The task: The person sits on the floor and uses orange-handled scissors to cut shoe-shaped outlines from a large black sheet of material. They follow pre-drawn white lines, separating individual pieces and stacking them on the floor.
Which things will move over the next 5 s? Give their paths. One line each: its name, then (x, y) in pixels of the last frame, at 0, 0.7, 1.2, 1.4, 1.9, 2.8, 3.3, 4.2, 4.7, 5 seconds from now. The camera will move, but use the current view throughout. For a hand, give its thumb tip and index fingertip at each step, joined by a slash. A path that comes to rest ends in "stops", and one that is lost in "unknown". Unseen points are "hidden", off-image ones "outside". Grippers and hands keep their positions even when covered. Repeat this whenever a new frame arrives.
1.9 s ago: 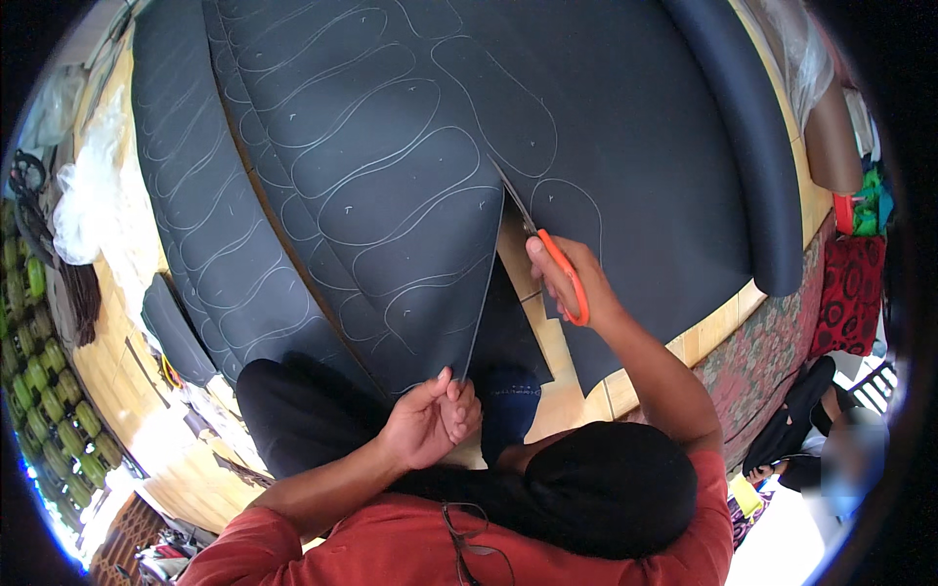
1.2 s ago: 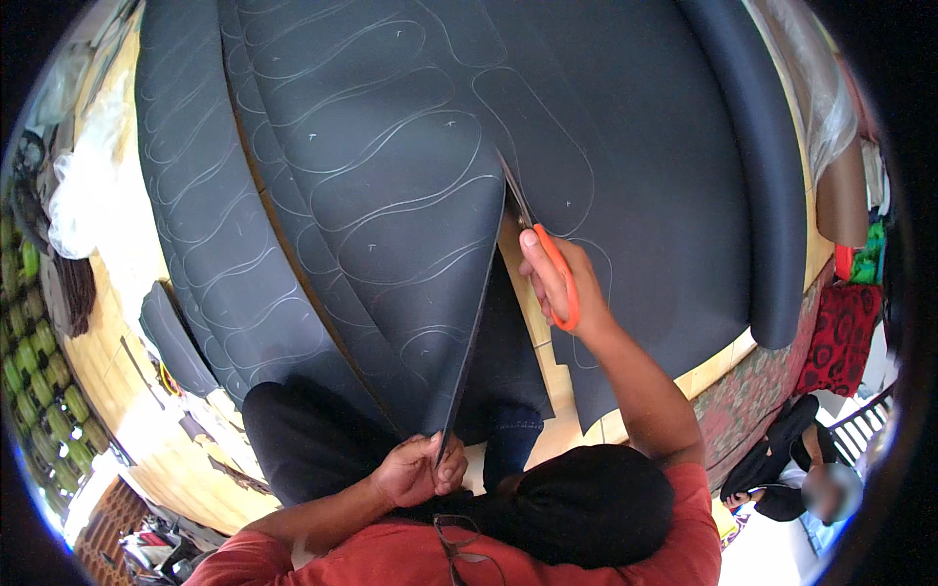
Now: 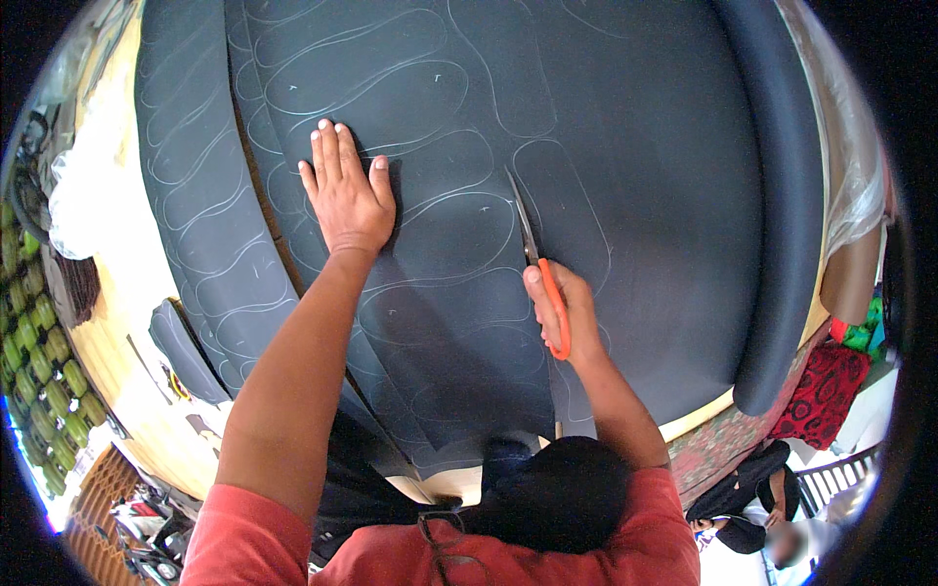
orange-handled scissors: (538, 267) (516, 184) (503, 122) (496, 102) (472, 57) (465, 46) outside outside outside outside
left hand: (376, 156)/(339, 123) (393, 166)/(343, 131) unknown
right hand: (525, 267)/(533, 295) (501, 176)/(513, 217) (485, 116)/(499, 158) (477, 98)/(490, 138) (457, 51)/(470, 94) (450, 44)/(462, 74) outside/(438, 17) outside outside outside

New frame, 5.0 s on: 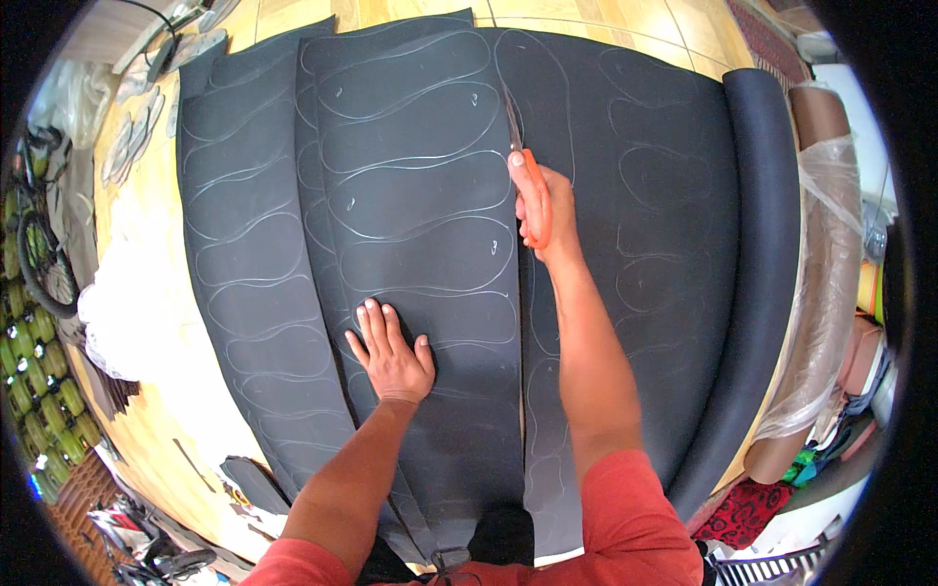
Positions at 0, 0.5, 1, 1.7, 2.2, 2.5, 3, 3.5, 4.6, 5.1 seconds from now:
orange-handled scissors: (523, 161) (513, 123) (506, 83) (556, 445) (539, 452) (544, 447) (581, 504) (576, 556) (544, 557) (548, 564)
left hand: (419, 338)/(384, 307) (422, 339)/(386, 307) (423, 338)/(387, 307) (419, 326)/(384, 296) (456, 489)/(418, 457) unknown
right hand: (513, 153)/(519, 197) (504, 113)/(512, 163) (492, 64)/(504, 114) (537, 447)/(567, 437) (530, 456)/(555, 444) (537, 454)/(561, 443) (567, 512)/(581, 502) (568, 562)/(569, 558) (543, 565)/(539, 565) (546, 571)/(539, 569)

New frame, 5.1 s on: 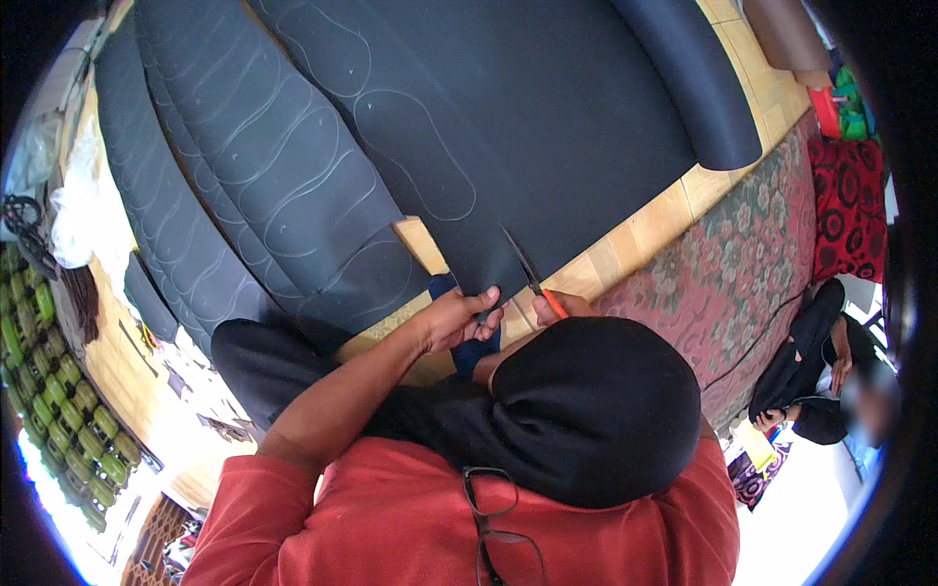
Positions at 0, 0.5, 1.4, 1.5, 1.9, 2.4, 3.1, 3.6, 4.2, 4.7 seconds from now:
orange-handled scissors: (536, 284) (528, 265) (512, 232) (510, 230) (504, 223) (489, 197) (468, 154) (459, 119) (403, 89) (397, 57)
narrow black strip with sole outlines: (388, 125) (391, 123) (393, 122) (391, 122) (399, 122) (406, 124) (408, 123) (407, 127) (396, 116) (399, 109)
left hand: (498, 287)/(501, 303) (493, 289)/(498, 307) (464, 245)/(482, 246) (463, 249)/(481, 247) (450, 247)/(467, 246) (440, 254)/(459, 256) (398, 264)/(440, 273) (377, 273)/(418, 286) (377, 297)/(394, 312) (377, 312)/(388, 325)
right hand: (535, 296)/(533, 314) (526, 274)/(531, 301) (510, 240)/(521, 268) (507, 236)/(520, 264) (500, 228)/(512, 258) (478, 201)/(497, 231) (453, 153)/(474, 194) (452, 118)/(478, 160) (387, 85)/(413, 126) (383, 49)/(410, 94)

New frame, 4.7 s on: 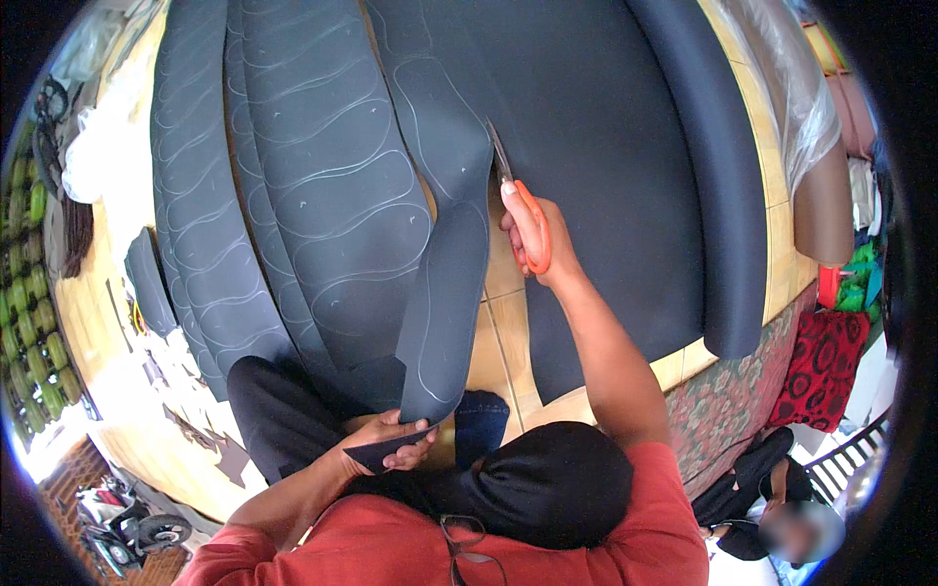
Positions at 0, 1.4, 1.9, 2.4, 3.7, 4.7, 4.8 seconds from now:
orange-handled scissors: (514, 190) (480, 126) (479, 130) (481, 136) (444, 42) (439, 22) (438, 20)
narrow black strip with sole outlines: (459, 190) outside stops
left hand: (423, 423)/(430, 436) (422, 108)/(405, 70) (428, 124)/(409, 82) unknown
right hand: (509, 182)/(507, 229) (471, 122)/(487, 161) (470, 130)/(487, 161) (464, 137)/(483, 156) (433, 39)/(440, 66) (426, 19)/(436, 40) (426, 17)/(435, 38)

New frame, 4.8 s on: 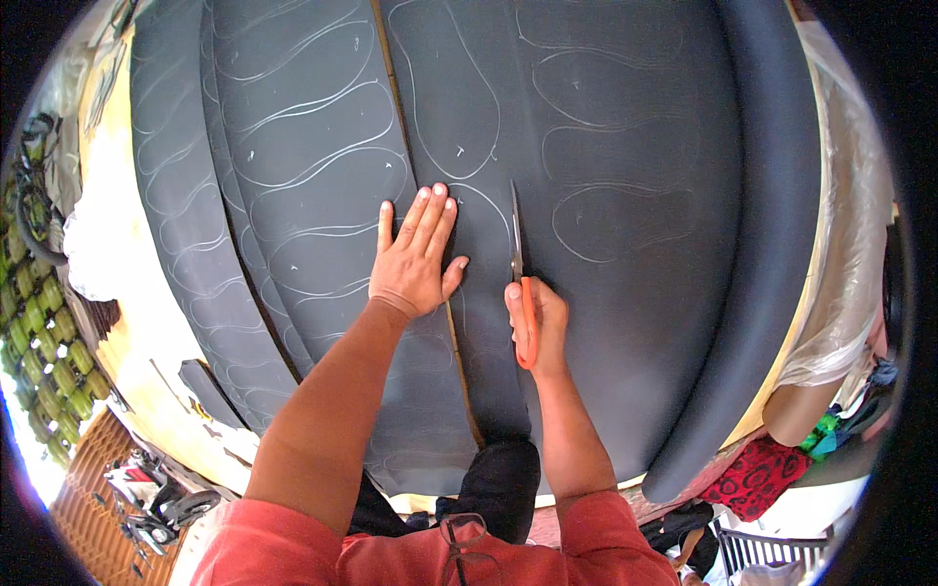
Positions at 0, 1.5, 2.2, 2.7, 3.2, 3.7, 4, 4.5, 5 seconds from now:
orange-handled scissors: (522, 278) (492, 65) outside outside outside outside (499, 173) (540, 355) (551, 334)
narrow black strip with sole outlines: (481, 249) (481, 249) (481, 249) (481, 249) (481, 249) (481, 249) (481, 249) (481, 249) (467, 216)
left hand: (459, 261)/(450, 200) (466, 264)/(455, 209) (469, 263)/(461, 210) (470, 264)/(460, 212) (472, 263)/(461, 211) (469, 262)/(458, 209) (463, 259)/(452, 204) (451, 241)/(441, 185) (474, 364)/(452, 333)
right hand: (509, 283)/(513, 307) (475, 63)/(500, 104) outside/(465, 23) outside outside outside (467, 178)/(506, 172) (529, 356)/(558, 348) (537, 341)/(571, 332)

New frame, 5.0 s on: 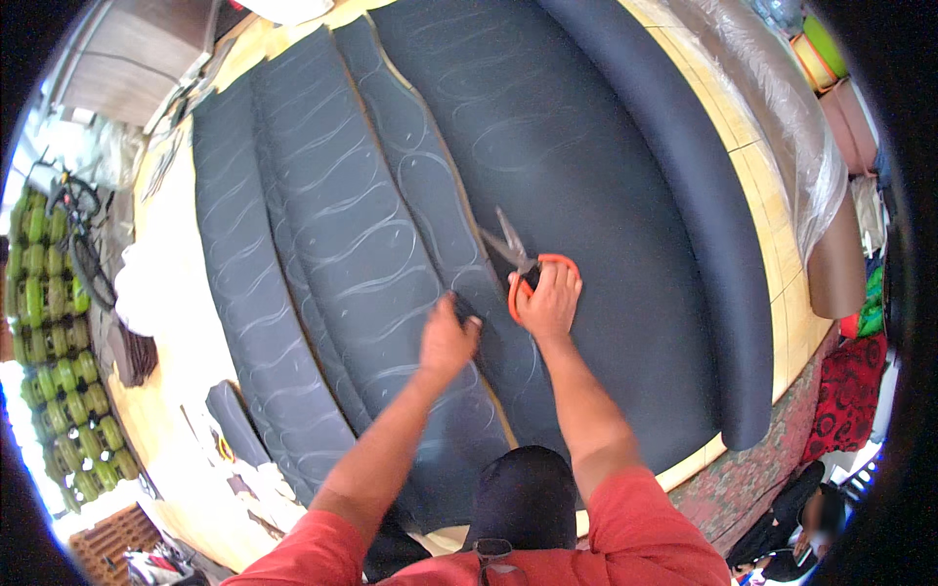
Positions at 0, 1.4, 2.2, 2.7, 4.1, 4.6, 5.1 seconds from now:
orange-handled scissors: (526, 265) (577, 437) (605, 472) (690, 528) (709, 520) (687, 521) (705, 581)
large partly rolled black sheet: (608, 198) (608, 198) (634, 323) (640, 386) (618, 414) (607, 426) (586, 464)
narrow black strip with sole outlines: (454, 242) (391, 334) (311, 431) stops
left hand: (472, 323)/(445, 296) (380, 382)/(378, 364) (523, 267)/(521, 275) (564, 401)/(556, 409) (422, 441)/(419, 413) (416, 426)/(417, 407) (424, 477)/(431, 461)
right hand: (516, 275)/(544, 259) (573, 446)/(587, 438) (610, 478)/(620, 473) (690, 537)/(703, 532) (704, 523)/(712, 523) (685, 520)/(685, 524) (693, 582)/(692, 579)

